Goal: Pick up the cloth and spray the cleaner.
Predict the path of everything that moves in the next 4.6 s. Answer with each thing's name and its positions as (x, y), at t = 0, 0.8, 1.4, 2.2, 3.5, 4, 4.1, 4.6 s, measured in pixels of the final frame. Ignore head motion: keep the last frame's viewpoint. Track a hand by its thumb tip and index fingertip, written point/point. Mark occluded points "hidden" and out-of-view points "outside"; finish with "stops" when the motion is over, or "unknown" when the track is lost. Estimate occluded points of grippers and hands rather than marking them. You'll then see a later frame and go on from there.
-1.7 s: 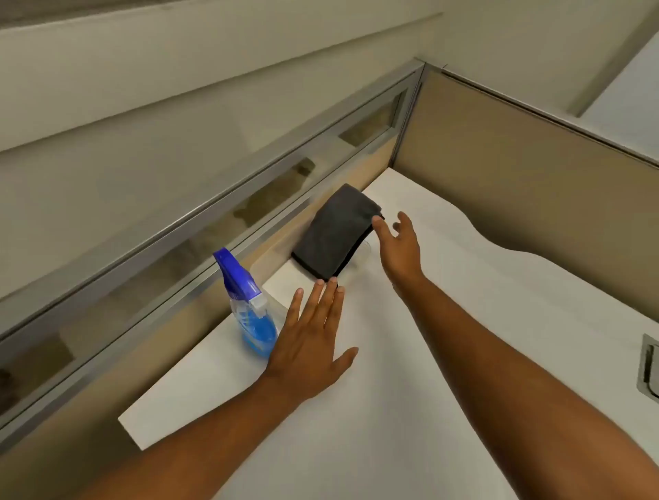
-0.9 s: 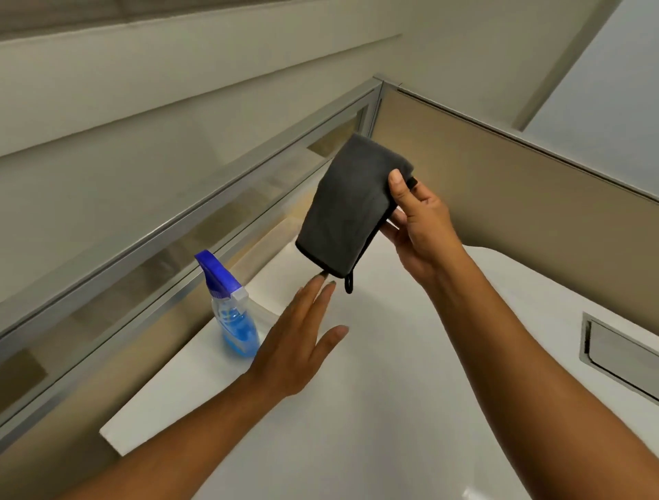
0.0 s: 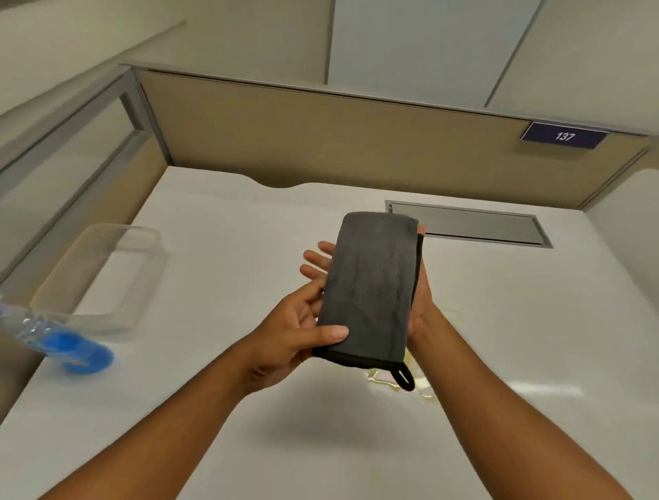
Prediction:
dark gray folded cloth: (370, 289) (325, 304) (249, 314) (180, 314) (237, 303) (247, 287) (245, 283) (239, 281)
blue cleaner spray bottle: (49, 337) (49, 337) (49, 337) (38, 351) (170, 348) (174, 361) (169, 366) (210, 367)
left hand: (347, 331)/(348, 282) (280, 333)/(270, 331) (22, 324)/outside (38, 308)/(44, 278) (212, 277)/(190, 294) (215, 292)/(197, 304) (210, 300)/(191, 307) (243, 303)/(222, 316)
right hand: (407, 221)/(325, 240) (361, 232)/(278, 257) (250, 236)/(186, 283) (180, 231)/(116, 288) (240, 224)/(189, 252) (263, 218)/(206, 239) (261, 215)/(200, 238) (257, 222)/(191, 247)

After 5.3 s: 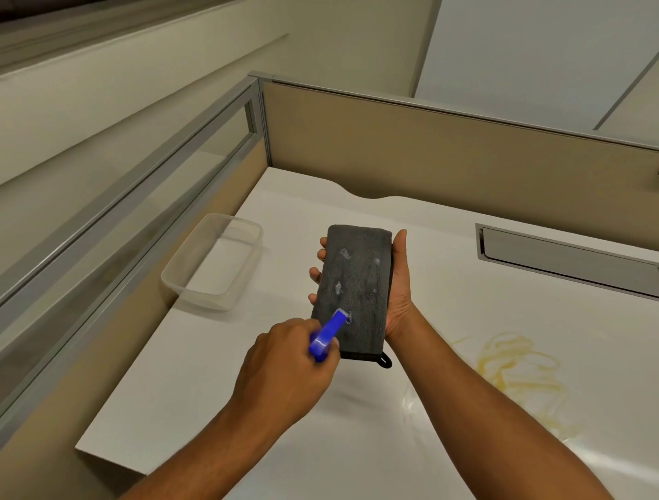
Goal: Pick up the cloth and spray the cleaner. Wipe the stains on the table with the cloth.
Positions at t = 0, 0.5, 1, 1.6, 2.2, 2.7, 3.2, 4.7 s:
dark gray folded cloth: (354, 292) (352, 305) (351, 311) (422, 371) (558, 484) (621, 429) (573, 388) (536, 378)
blue cleaner spray bottle: (299, 376) (208, 333) (185, 318) (186, 322) hidden hidden hidden hidden
left hand: (338, 337)/(319, 354) (223, 291)/(221, 295) (194, 282)/(184, 272) (300, 424)/(295, 392) (411, 372)/(408, 320) (409, 363)/(410, 319) (410, 364)/(411, 321) (415, 361)/(415, 320)
right hand: (390, 230)/(315, 247) (380, 244)/(312, 264) (375, 252)/(312, 270) (465, 310)/(388, 316) (608, 431)/(522, 417) outside/(596, 383) (534, 373)/(553, 351) (505, 373)/(510, 344)

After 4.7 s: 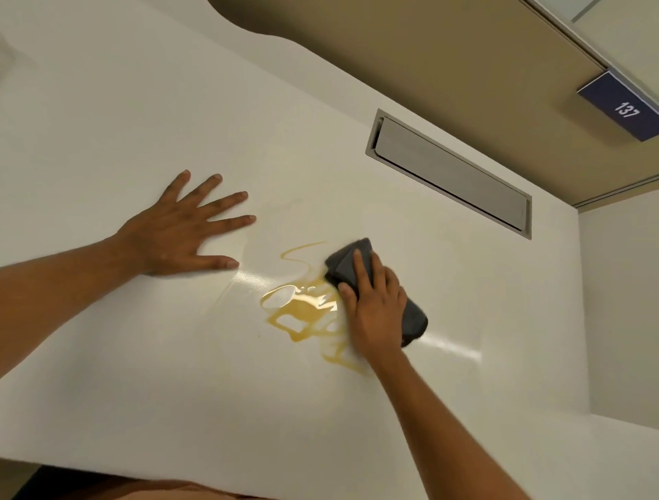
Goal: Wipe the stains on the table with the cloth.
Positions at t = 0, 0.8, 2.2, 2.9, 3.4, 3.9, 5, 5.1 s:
dark gray folded cloth: (375, 292) (392, 322) (346, 364) (381, 365) (357, 381) (402, 276) (401, 369) (426, 309)
right hand: (347, 284)/(362, 254) (365, 308)/(386, 282) (324, 340)/(352, 317) (368, 336)/(397, 323) (331, 357)/(359, 332) (379, 260)/(397, 239) (375, 369)/(379, 337) (400, 301)/(411, 277)

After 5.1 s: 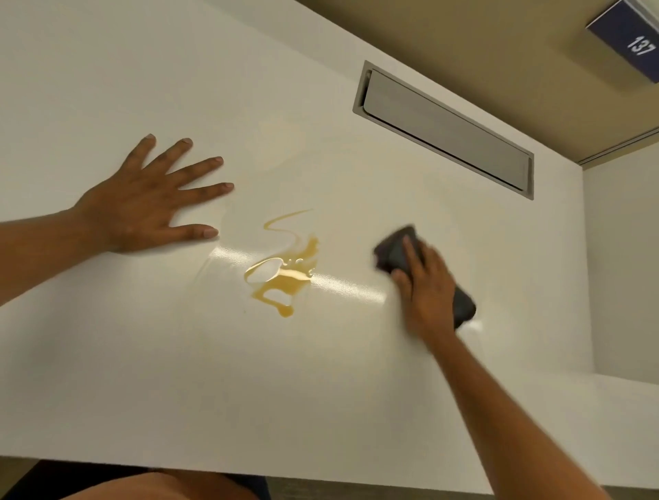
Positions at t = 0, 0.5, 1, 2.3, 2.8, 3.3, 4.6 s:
dark gray folded cloth: (424, 276) (363, 360) (389, 307) (372, 312) (373, 244) (414, 309) (353, 339)
left hand: (217, 232)/(231, 179) (216, 230)/(232, 178) (214, 230)/(230, 179) (208, 216)/(227, 177) (208, 218)/(228, 177) (209, 219)/(229, 176) (214, 227)/(230, 179)
right hand: (397, 269)/(407, 243) (332, 351)/(347, 313) (367, 285)/(390, 263) (364, 288)/(392, 272) (364, 217)/(391, 203) (402, 286)/(422, 265) (330, 335)/(334, 298)

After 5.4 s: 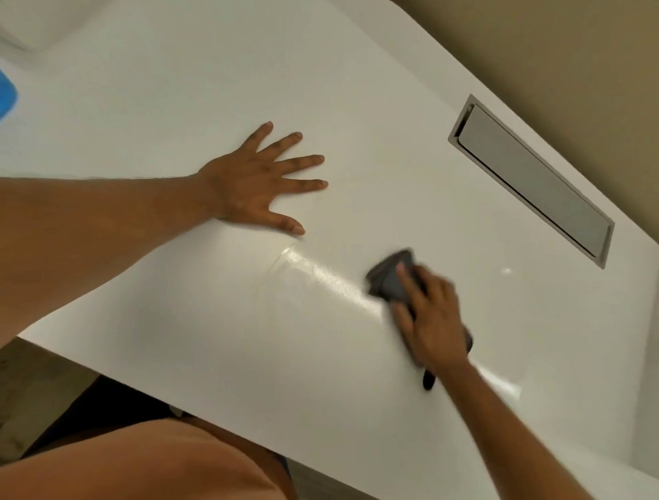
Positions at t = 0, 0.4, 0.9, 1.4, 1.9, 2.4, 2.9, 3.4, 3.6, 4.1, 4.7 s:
dark gray folded cloth: (417, 308) (358, 305) (442, 266) (348, 387) (384, 262) (453, 356) (364, 390) (428, 276) (368, 328) (444, 239) (476, 278)
right hand: (398, 297)/(403, 266) (335, 292)/(350, 257) (432, 240)/(457, 224) (322, 386)/(331, 348) (379, 232)/(410, 222) (460, 332)/(489, 336) (359, 361)/(394, 345) (425, 250)/(456, 242) (352, 307)/(379, 281) (432, 211)/(460, 198) (470, 248)/(499, 241)

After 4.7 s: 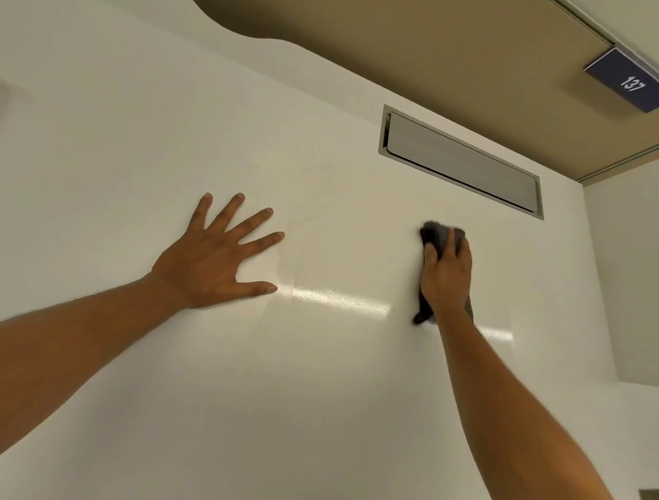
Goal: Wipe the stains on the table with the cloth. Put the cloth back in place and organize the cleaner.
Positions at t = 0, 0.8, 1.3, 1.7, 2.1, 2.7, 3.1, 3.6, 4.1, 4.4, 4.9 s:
dark gray folded cloth: (445, 271) (390, 244) (439, 278) (344, 349) (473, 356) (365, 423) (475, 391) (358, 371) (366, 333) (342, 325) (171, 242)
left hand: (271, 286)/(278, 230) (272, 288)/(279, 232) (273, 288)/(279, 231) (272, 287)/(279, 230) (271, 287)/(278, 229) (270, 283)/(278, 224) (270, 285)/(278, 227) (273, 282)/(280, 228) (266, 326)/(267, 271) (267, 295)/(268, 278) (144, 308)/(153, 261)
right hand: (431, 247)/(453, 231) (375, 220)/(396, 199) (427, 254)/(447, 236) (319, 326)/(343, 291) (466, 330)/(490, 316) (350, 398)/(378, 367) (466, 365)/(491, 350) (335, 359)/(358, 323) (362, 336)/(355, 310) (343, 312)/(343, 285) (235, 167)/(229, 173)

